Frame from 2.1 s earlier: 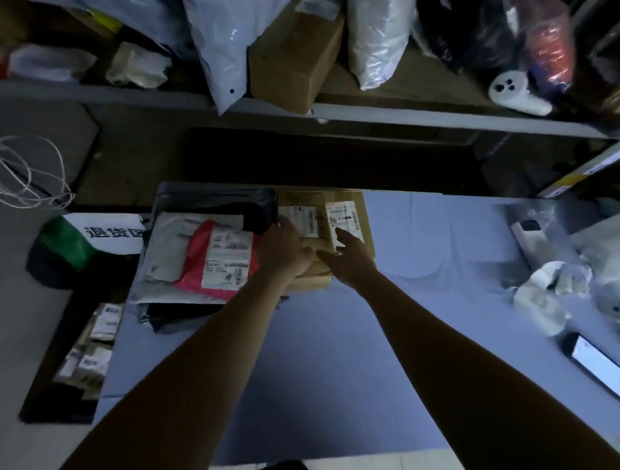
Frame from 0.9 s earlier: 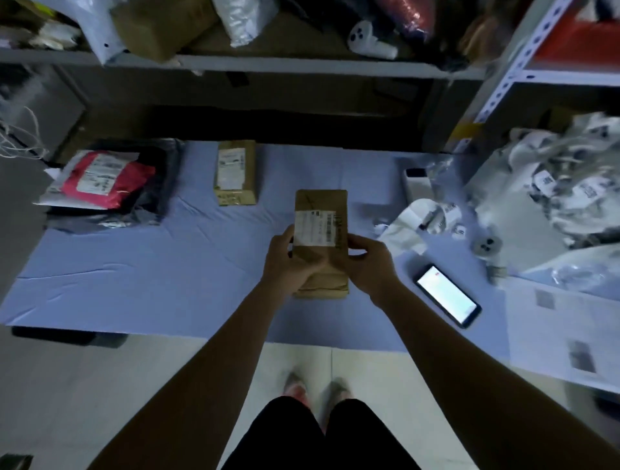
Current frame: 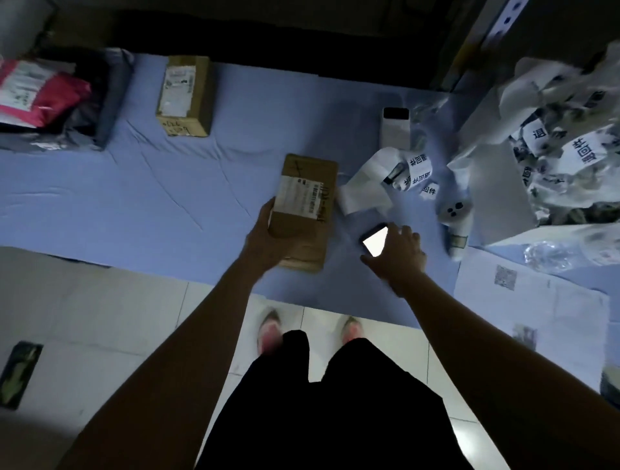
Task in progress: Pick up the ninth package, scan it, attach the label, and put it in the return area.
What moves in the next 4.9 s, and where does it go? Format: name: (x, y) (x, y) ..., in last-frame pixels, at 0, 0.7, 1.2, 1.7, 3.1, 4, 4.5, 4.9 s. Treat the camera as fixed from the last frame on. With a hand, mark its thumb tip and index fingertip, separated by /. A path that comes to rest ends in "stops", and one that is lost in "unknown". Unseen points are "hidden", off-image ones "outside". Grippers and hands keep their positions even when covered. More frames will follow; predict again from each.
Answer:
long brown cardboard box: (304, 211) (316, 210) (320, 212) (321, 211) (305, 208) stops
black handheld phone scanner: (386, 252) (399, 245) (426, 245) (434, 245) (396, 259) stops
white strip of return labels: (383, 179) (383, 179) (383, 179) (383, 179) (394, 184) (400, 182) (392, 153) (374, 189)
left hand: (310, 237)/(281, 198) (323, 233)/(290, 193) (325, 230)/(289, 191) (327, 227)/(293, 190) (287, 174)/(269, 156) (375, 151)/(372, 135) (378, 160)/(389, 127) (381, 154)/(388, 133)
right hand: (361, 255)/(390, 229) (376, 248)/(394, 218) (398, 268)/(408, 210) (401, 269)/(413, 203) (342, 208)/(358, 195) (371, 179)/(370, 177) (393, 161)/(422, 137) (391, 156)/(452, 96)

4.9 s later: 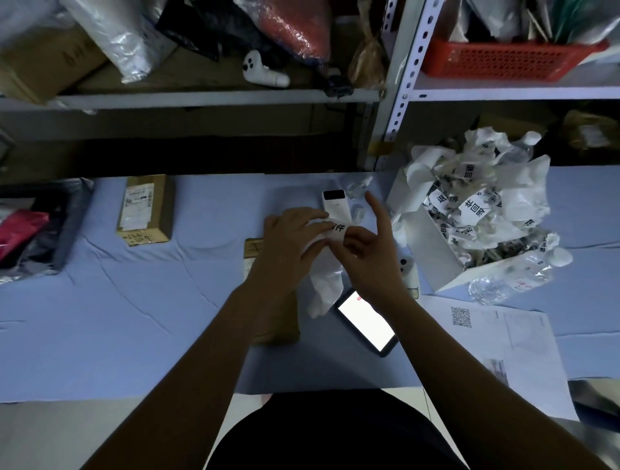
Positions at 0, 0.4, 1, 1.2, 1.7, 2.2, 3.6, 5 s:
long brown cardboard box: (271, 294) (271, 294) (271, 294) (271, 294) (271, 294) (271, 294) (58, 292) outside
white strip of return labels: (329, 262) (342, 254) (335, 247) (341, 243) (353, 264) stops
white return sticker: (334, 230) (323, 224) (306, 217) (289, 212) (276, 236) (275, 307) (72, 317) outside
left hand: (324, 241)/(326, 223) (326, 241)/(332, 229) (293, 209)/(297, 208) (276, 207)/(278, 204) (277, 256)/(252, 216) (249, 300)/(253, 294) (9, 355)/(17, 334) outside
right hand: (331, 242)/(364, 193) (338, 238)/(359, 201) (341, 242)/(350, 216) (329, 242)/(345, 216) (280, 234)/(278, 224) (270, 296)/(275, 287) (55, 328)/(54, 311) outside

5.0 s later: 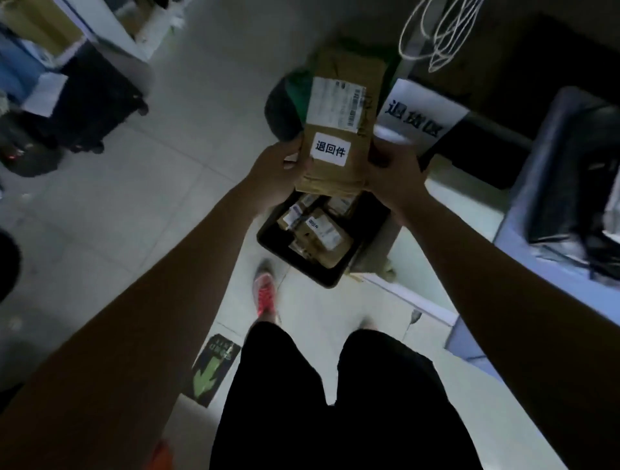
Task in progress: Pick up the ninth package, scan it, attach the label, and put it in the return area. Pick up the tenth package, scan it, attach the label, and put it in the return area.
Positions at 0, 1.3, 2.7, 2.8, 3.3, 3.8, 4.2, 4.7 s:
long brown cardboard box: (341, 123) (307, 193) hidden hidden outside hidden hidden hidden
white return sticker: (330, 149) (298, 205) hidden hidden (613, 306) hidden hidden hidden
left hand: (312, 154)/(317, 140) (292, 196)/(294, 186) outside outside outside outside outside outside
right hand: (354, 154)/(351, 148) (309, 205)/(320, 199) outside outside outside outside outside outside

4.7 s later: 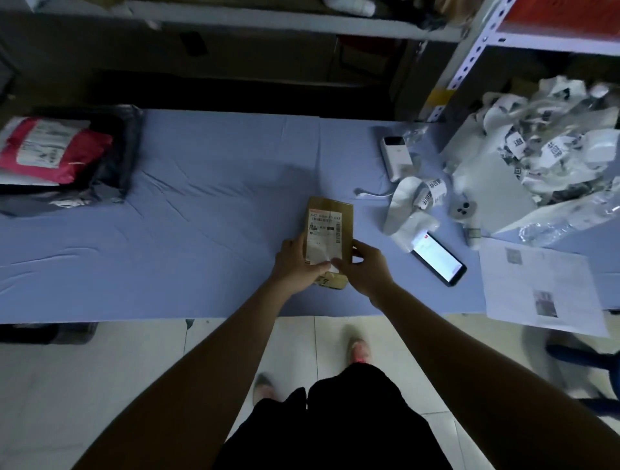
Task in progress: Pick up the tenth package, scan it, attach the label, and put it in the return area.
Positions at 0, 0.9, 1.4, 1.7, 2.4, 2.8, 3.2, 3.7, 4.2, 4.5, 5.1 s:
small brown cardboard box: (327, 240) (349, 234) (328, 232) (315, 225) (304, 220) (311, 220) stops
black handheld phone scanner: (437, 258) (432, 255) (423, 258) (408, 246) (402, 238) (426, 263) (429, 259) stops
white strip of return labels: (414, 206) (414, 206) (414, 206) (414, 206) (414, 206) (414, 206) (399, 210) (402, 198) (388, 144) (409, 155) (422, 158)
left hand: (333, 264)/(314, 236) (357, 264)/(322, 233) (333, 265)/(301, 234) (321, 257)/(288, 227) (309, 250)/(278, 220) (319, 242)/(286, 227) (406, 232)/(379, 219) (409, 214)/(394, 178) (398, 143)/(372, 113) (413, 135)/(377, 104) (429, 146)/(429, 125)
right hand: (334, 258)/(341, 242) (412, 257)/(428, 234) (403, 256)/(427, 217) (396, 267)/(402, 222) (390, 256)/(400, 220) (409, 270)/(425, 244) (409, 258)/(426, 238) (419, 195)/(423, 180) (394, 194)/(392, 180) (420, 154)/(420, 157) (430, 143)/(427, 149)

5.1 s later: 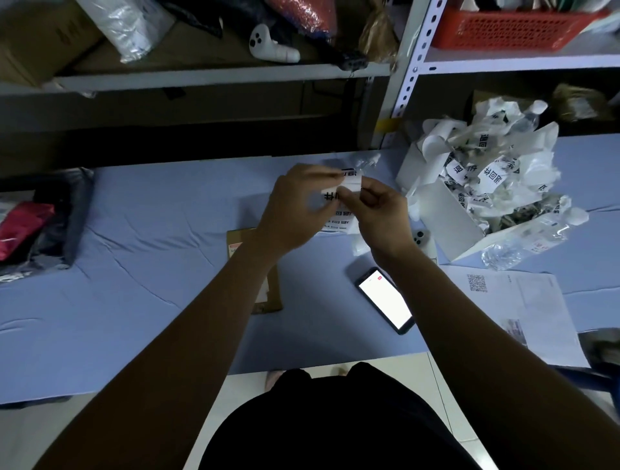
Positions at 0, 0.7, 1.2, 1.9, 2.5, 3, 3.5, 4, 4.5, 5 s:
small brown cardboard box: (254, 271) (254, 271) (254, 271) (254, 271) (254, 271) (254, 271) (254, 271) (254, 271) (251, 265) (128, 256)
white strip of return labels: (343, 205) (341, 219) (343, 219) (350, 219) (354, 215) (350, 239) stops
white return sticker: hidden (342, 185) (345, 186) (352, 177) (316, 158) (294, 166) (242, 215) (243, 242) (245, 247) (110, 226)
left hand: (339, 197)/(338, 175) (330, 185)/(329, 183) (337, 187)/(331, 186) (345, 189)/(341, 188) (313, 162)/(302, 158) (297, 181)/(265, 145) (227, 211)/(229, 215) (227, 243)/(229, 248) (237, 265)/(230, 247) (109, 272)/(79, 244)
right hand: (343, 193)/(346, 196) (348, 197)/(342, 188) (348, 195)/(346, 190) (354, 190)/(359, 176) (373, 202)/(377, 193) (309, 166)/(320, 151) (256, 215)/(264, 202) (252, 242)/(255, 230) (264, 263)/(283, 252) (156, 264)/(156, 234)

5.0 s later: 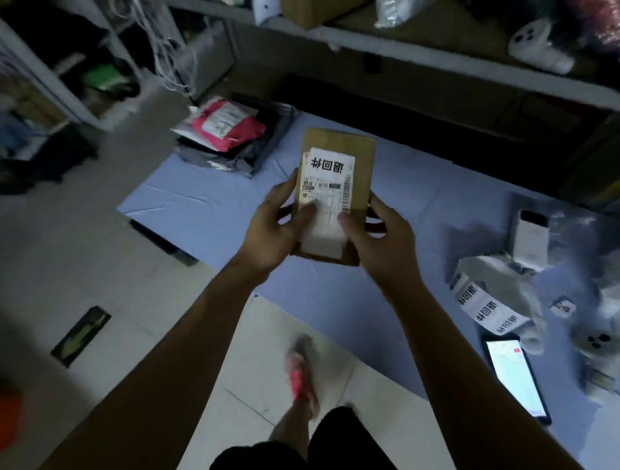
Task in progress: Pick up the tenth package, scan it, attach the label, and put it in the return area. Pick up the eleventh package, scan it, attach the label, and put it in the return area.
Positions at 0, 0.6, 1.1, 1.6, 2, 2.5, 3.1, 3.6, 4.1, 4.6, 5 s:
small brown cardboard box: (332, 196) outside outside outside (78, 138) (155, 187) (160, 193) stops
white return sticker: (328, 165) outside outside outside (80, 128) (156, 179) (165, 186) stops
left hand: (310, 201)/(301, 168) outside outside outside (66, 142)/(73, 126) (146, 193)/(154, 182) (130, 167)/(137, 155) (75, 85)/(87, 63) (100, 116)/(116, 98) (201, 134)/(218, 111) (218, 135)/(224, 111)
right hand: (345, 214)/(354, 189) (27, 200)/(18, 170) outside outside (80, 149)/(91, 146) (152, 192)/(161, 190) (146, 178)/(159, 172) (93, 112)/(109, 100) (126, 138)/(147, 116) (205, 135)/(233, 111) (222, 132)/(238, 123)

